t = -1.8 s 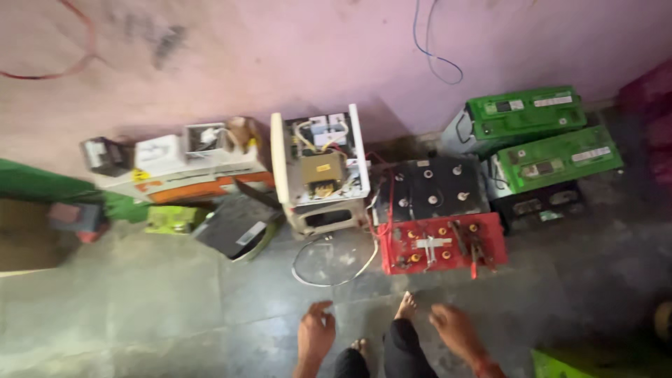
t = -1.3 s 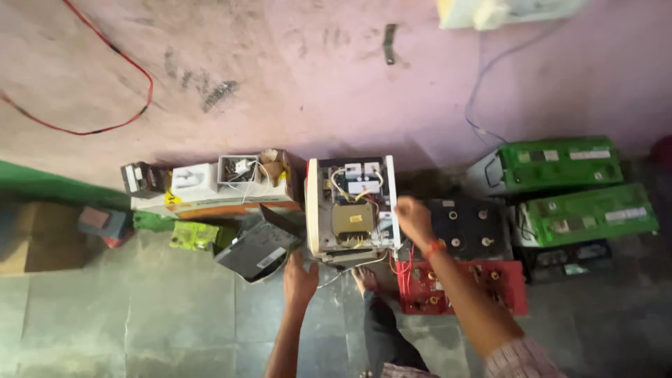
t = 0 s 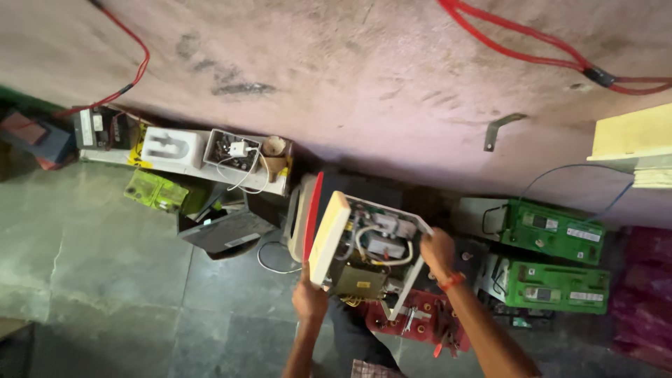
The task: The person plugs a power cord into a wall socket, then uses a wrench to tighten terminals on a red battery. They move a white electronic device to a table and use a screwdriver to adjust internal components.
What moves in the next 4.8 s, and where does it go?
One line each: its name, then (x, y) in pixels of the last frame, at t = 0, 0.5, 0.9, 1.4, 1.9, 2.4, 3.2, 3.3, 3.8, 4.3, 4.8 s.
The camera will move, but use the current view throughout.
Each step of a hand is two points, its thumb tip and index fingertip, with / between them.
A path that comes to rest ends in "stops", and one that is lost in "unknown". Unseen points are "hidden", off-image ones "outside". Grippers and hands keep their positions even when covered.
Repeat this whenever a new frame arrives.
open white inverter unit: (370, 255) (402, 340) outside outside outside outside outside outside outside outside outside
left hand: (316, 286)/(305, 260) (324, 362)/(313, 328) outside outside outside outside outside outside outside outside outside
right hand: (425, 231)/(427, 233) (485, 330)/(489, 322) (449, 360)/(450, 345) (234, 343)/(241, 325) outside outside outside outside outside outside outside

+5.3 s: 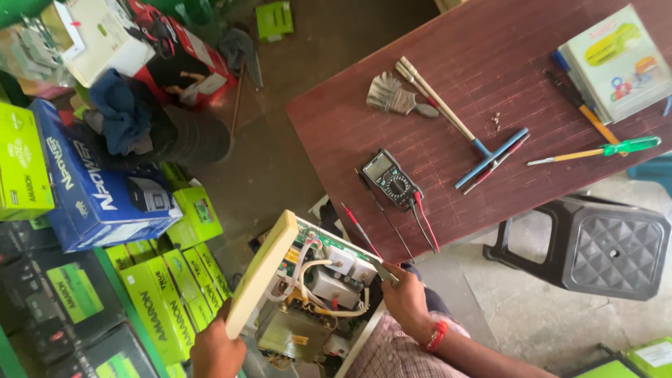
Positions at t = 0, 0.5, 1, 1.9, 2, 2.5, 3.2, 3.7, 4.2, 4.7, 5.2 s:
open white inverter unit: (310, 299) (306, 280) (347, 244) (363, 236) (365, 230) (374, 216) (361, 220) (363, 220) (368, 213) (396, 194) (400, 193)
left hand: (234, 333)/(229, 296) (234, 303)/(232, 282) (273, 262)/(270, 257) (277, 241)/(286, 216) (283, 234)/(292, 217) (292, 210)/(293, 205) (268, 197)/(298, 188) (287, 198)/(303, 186) (283, 199)/(296, 186) (305, 195)/(319, 185) (305, 190)/(318, 184)
right hand: (388, 282)/(386, 265) (382, 270)/(384, 253) (423, 233)/(427, 216) (432, 250)/(436, 234) (438, 249)/(442, 234) (448, 230)/(453, 223) (452, 219)/(470, 223) (357, 285)/(391, 265) (372, 283)/(404, 254) (409, 263)/(440, 239) (417, 253)/(433, 240)

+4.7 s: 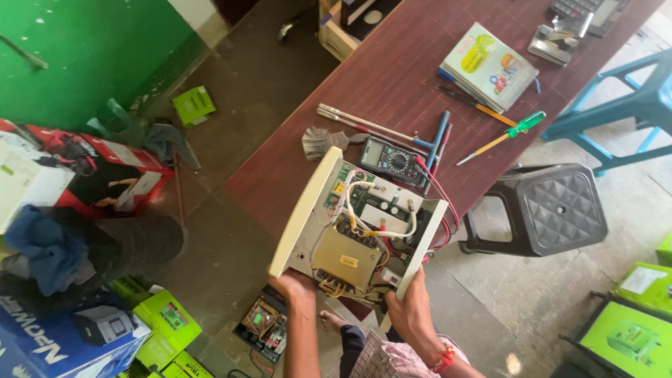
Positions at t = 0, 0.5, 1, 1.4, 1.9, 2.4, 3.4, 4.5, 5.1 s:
black and blue marker pen: (448, 77) (448, 77) (448, 77) (448, 88) (488, 110) (521, 290) (464, 307) (565, 303) (532, 309)
blue marker cap: hidden hidden hidden hidden hidden hidden hidden (563, 307) (526, 338)
left hand: (273, 262)/(284, 247) (271, 257)/(283, 246) (246, 344)/(263, 347) outside (288, 342)/(288, 337) (327, 343)/(338, 352) (439, 328)/(431, 311) (569, 312)/(594, 319) (537, 337)/(527, 330)
right hand: (394, 292)/(413, 258) (398, 279)/(408, 261) (465, 113)/(469, 105) (464, 96)/(466, 91) (488, 129)/(495, 125) (508, 276)/(507, 265) (447, 307)/(437, 300) (575, 313)/(567, 308) (523, 325)/(517, 322)

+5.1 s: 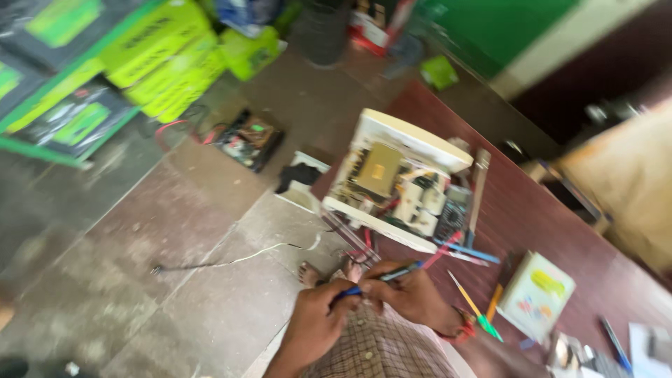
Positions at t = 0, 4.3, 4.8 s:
black and blue marker pen: (399, 273) (453, 273) (625, 257)
blue marker cap: (349, 293) hidden (311, 275)
left hand: (352, 300)/(355, 294) (378, 283)/(377, 276) (318, 287)/(317, 276)
right hand: (365, 285)/(362, 285) (441, 277)/(435, 271) (638, 261)/(615, 261)

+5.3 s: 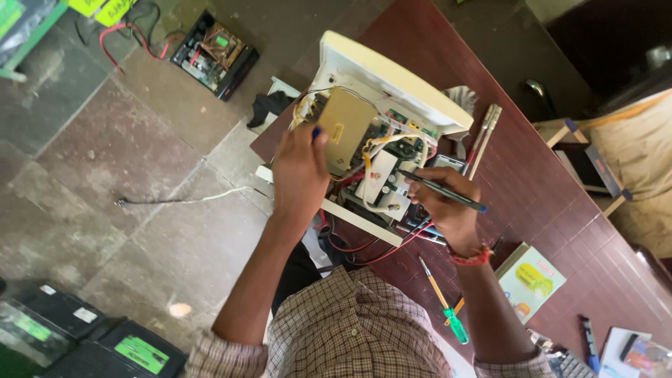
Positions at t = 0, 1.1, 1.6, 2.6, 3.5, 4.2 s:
black and blue marker pen: (445, 191) (419, 185) (422, 182) (397, 201) (434, 178) (423, 177)
blue marker cap: (316, 132) hidden hidden (359, 124) (350, 156) (349, 155)
left hand: (323, 136)/(318, 130) (378, 76)/(366, 76) (379, 75)/(366, 74) (365, 126)/(354, 117) (354, 160)/(343, 151) (353, 158)/(343, 149)
right hand: (417, 185)/(419, 174) (395, 172)/(399, 170) (400, 170)/(401, 168) (377, 216)/(382, 169) (406, 170)/(409, 165) (399, 166)/(398, 164)

